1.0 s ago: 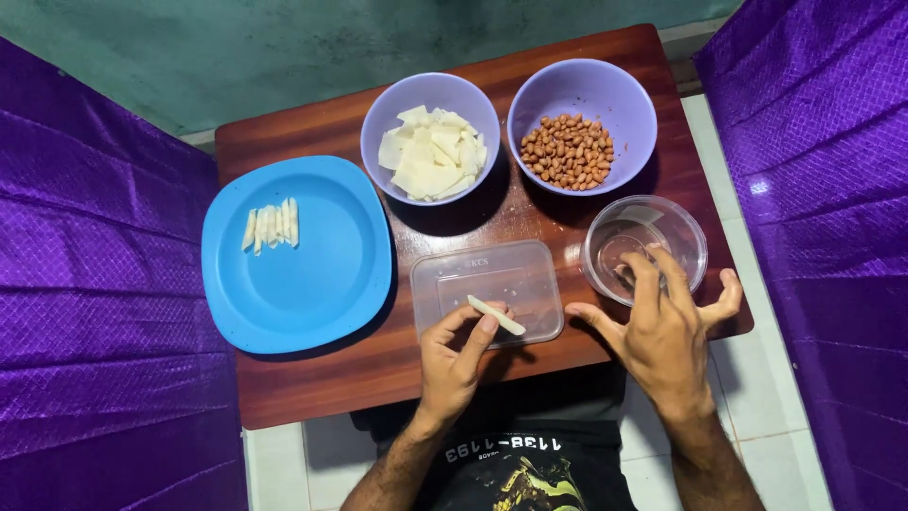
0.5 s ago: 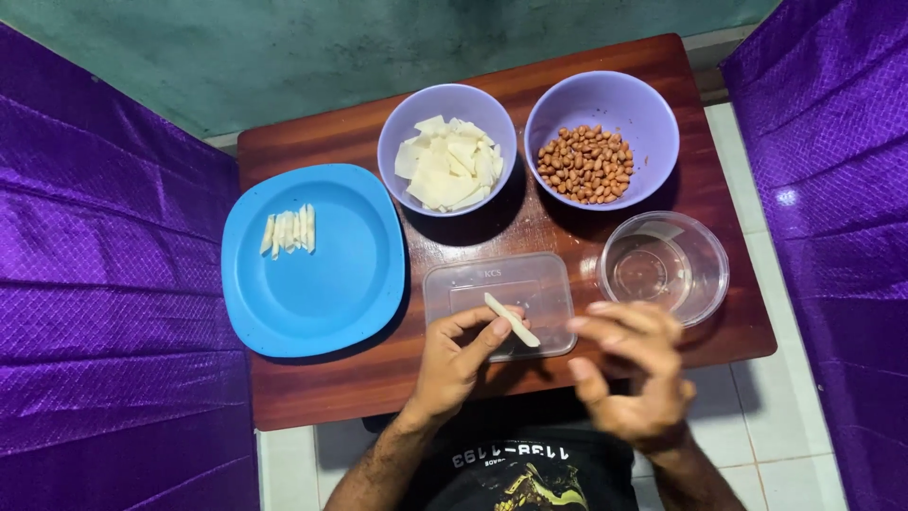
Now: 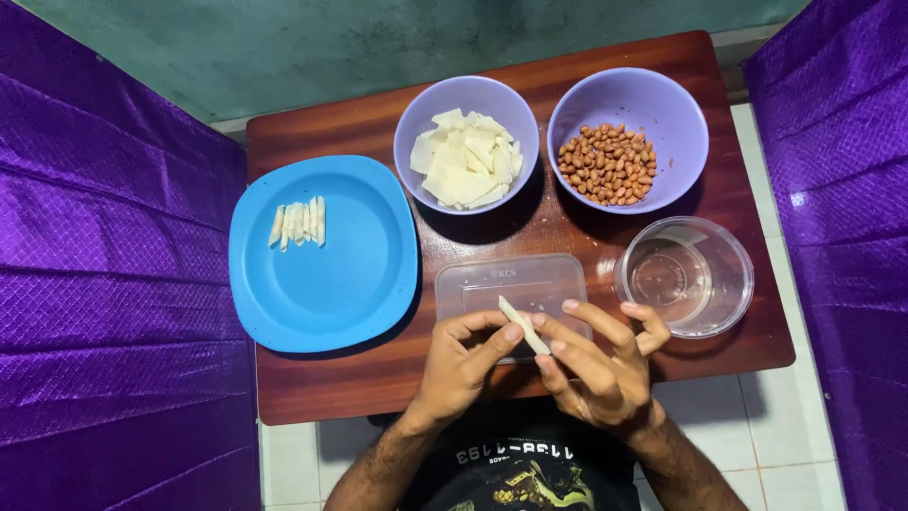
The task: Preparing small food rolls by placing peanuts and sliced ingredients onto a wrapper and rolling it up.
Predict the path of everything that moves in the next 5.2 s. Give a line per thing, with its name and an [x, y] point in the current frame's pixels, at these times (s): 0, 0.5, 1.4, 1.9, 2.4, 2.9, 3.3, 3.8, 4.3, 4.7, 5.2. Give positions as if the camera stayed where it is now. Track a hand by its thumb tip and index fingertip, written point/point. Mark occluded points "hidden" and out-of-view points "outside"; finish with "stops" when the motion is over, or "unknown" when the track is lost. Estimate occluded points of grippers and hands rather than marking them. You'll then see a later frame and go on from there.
small white food roll: [524, 325] [519, 323] [515, 319] [492, 323] [505, 322] stops
left hand: [519, 331]/[533, 320] [517, 328]/[529, 316] [512, 325]/[523, 315] [489, 323]/[497, 333] [501, 326]/[513, 317] [508, 325]/[515, 317] [506, 326]/[513, 318] [512, 328]/[517, 316] [512, 328]/[516, 315] [511, 328]/[515, 315] [511, 331]/[508, 313]
right hand: [543, 356]/[559, 355] [547, 359]/[562, 355] [545, 346]/[552, 323] [528, 351]/[535, 311] [535, 358]/[560, 320] [513, 357]/[539, 343] [521, 358]/[548, 333] [522, 361]/[550, 336] [520, 359]/[542, 327] [515, 354]/[545, 322] [509, 332]/[534, 325]

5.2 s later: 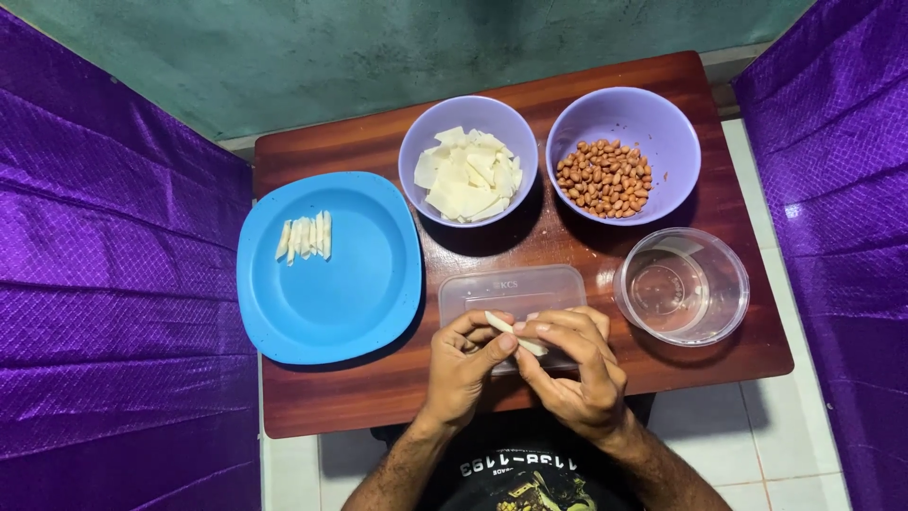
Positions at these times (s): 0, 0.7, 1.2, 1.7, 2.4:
left hand: [514, 340]/[511, 323] [515, 343]/[501, 311] [515, 345]/[501, 311] [512, 340]/[498, 308] [483, 349]/[480, 334]
right hand: [512, 340]/[537, 333] [515, 345]/[538, 337] [513, 346]/[540, 337] [515, 343]/[542, 331] [517, 350]/[542, 303]

